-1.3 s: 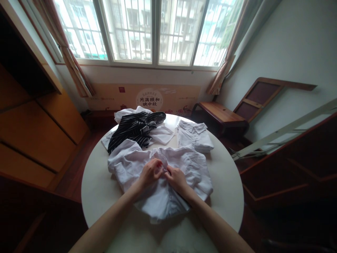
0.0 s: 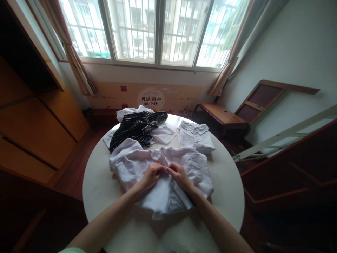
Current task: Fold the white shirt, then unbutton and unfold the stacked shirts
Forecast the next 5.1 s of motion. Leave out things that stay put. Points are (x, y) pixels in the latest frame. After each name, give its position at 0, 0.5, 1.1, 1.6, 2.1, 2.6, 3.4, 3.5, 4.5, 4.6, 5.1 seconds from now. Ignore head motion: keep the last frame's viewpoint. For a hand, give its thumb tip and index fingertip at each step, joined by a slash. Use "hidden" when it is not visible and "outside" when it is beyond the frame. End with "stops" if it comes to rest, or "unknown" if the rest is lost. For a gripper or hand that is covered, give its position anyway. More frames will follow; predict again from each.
left hand: (163, 171)/(166, 173) (163, 171)/(166, 170) (164, 172)/(167, 172) (163, 167)/(164, 167) (156, 158)/(156, 158) (155, 160)/(156, 157) (168, 174)/(166, 171) (168, 173)/(167, 171) (165, 173)/(167, 176) stops
right hand: (166, 168)/(168, 172) (166, 169)/(167, 172) (167, 169)/(168, 172) (174, 164)/(175, 167) (165, 179)/(167, 181) (165, 183)/(167, 181) (169, 172)/(169, 174) stops

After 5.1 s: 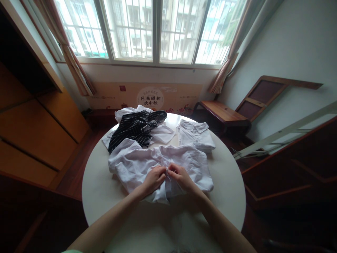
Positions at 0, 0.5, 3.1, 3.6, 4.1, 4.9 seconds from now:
crumpled white shirt: (163, 171) (164, 171) (168, 192) (164, 205) (153, 124) (144, 129)
left hand: (165, 174)/(166, 178) (165, 174)/(166, 178) (97, 157)/(98, 152) (138, 193)/(141, 182) (129, 137)/(130, 135) (146, 164)/(148, 165)

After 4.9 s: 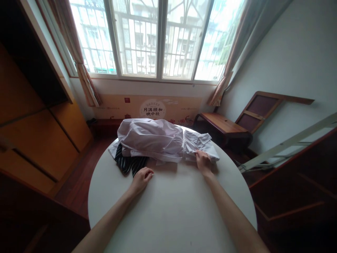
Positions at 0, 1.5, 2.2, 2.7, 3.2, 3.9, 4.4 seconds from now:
folded white collared shirt: (200, 146) (185, 218) (180, 215) (181, 215) (182, 220) stops
left hand: (152, 175)/(154, 176) (159, 188)/(162, 187) (173, 179)/(173, 182) (176, 186)/(172, 185) (174, 187)/(176, 187) (174, 186)/(177, 188) (177, 190)/(177, 189)
right hand: (197, 154)/(195, 152) (200, 198)/(198, 196) (179, 188)/(177, 186) (179, 184)/(179, 189) (176, 191)/(176, 194) (178, 191)/(181, 193) (178, 191)/(181, 193)

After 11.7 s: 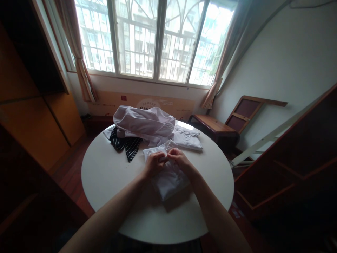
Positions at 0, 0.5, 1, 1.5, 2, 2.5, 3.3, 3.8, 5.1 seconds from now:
folded white collared shirt: (169, 174) (168, 164) (159, 158) (159, 150) (161, 152) (160, 153) (161, 152) (161, 152) (169, 148)
left hand: (167, 160)/(165, 164) (161, 149)/(160, 153) (155, 145)/(154, 146) (166, 155)/(166, 149) (168, 157)/(169, 159) (168, 159)/(167, 165) (167, 162)/(169, 162) (169, 160)/(170, 160) (165, 149)/(163, 149)
right hand: (167, 156)/(170, 157) (181, 146)/(184, 146) (159, 166)/(168, 170) (166, 154)/(171, 160) (169, 152)/(173, 159) (167, 165)/(171, 164) (169, 162)/(169, 163) (169, 158)/(169, 159) (188, 147)/(189, 149)

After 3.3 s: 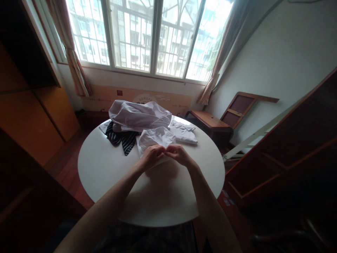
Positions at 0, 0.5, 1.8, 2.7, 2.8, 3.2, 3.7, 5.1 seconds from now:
folded white collared shirt: (157, 145) (157, 145) (165, 141) (160, 173) (161, 175) (159, 169) (160, 166) (161, 158)
left hand: (163, 154)/(165, 155) (164, 152)/(165, 152) (161, 141)/(159, 142) (138, 140)/(136, 138) (138, 141)/(137, 140) (155, 154)/(156, 154) (158, 150)/(160, 149) (150, 139)/(151, 138)
right hand: (165, 154)/(165, 155) (165, 150)/(165, 152) (183, 140)/(183, 142) (181, 139)/(183, 142) (179, 141)/(182, 145) (159, 155)/(162, 155) (161, 149)/(160, 153) (171, 140)/(173, 148)

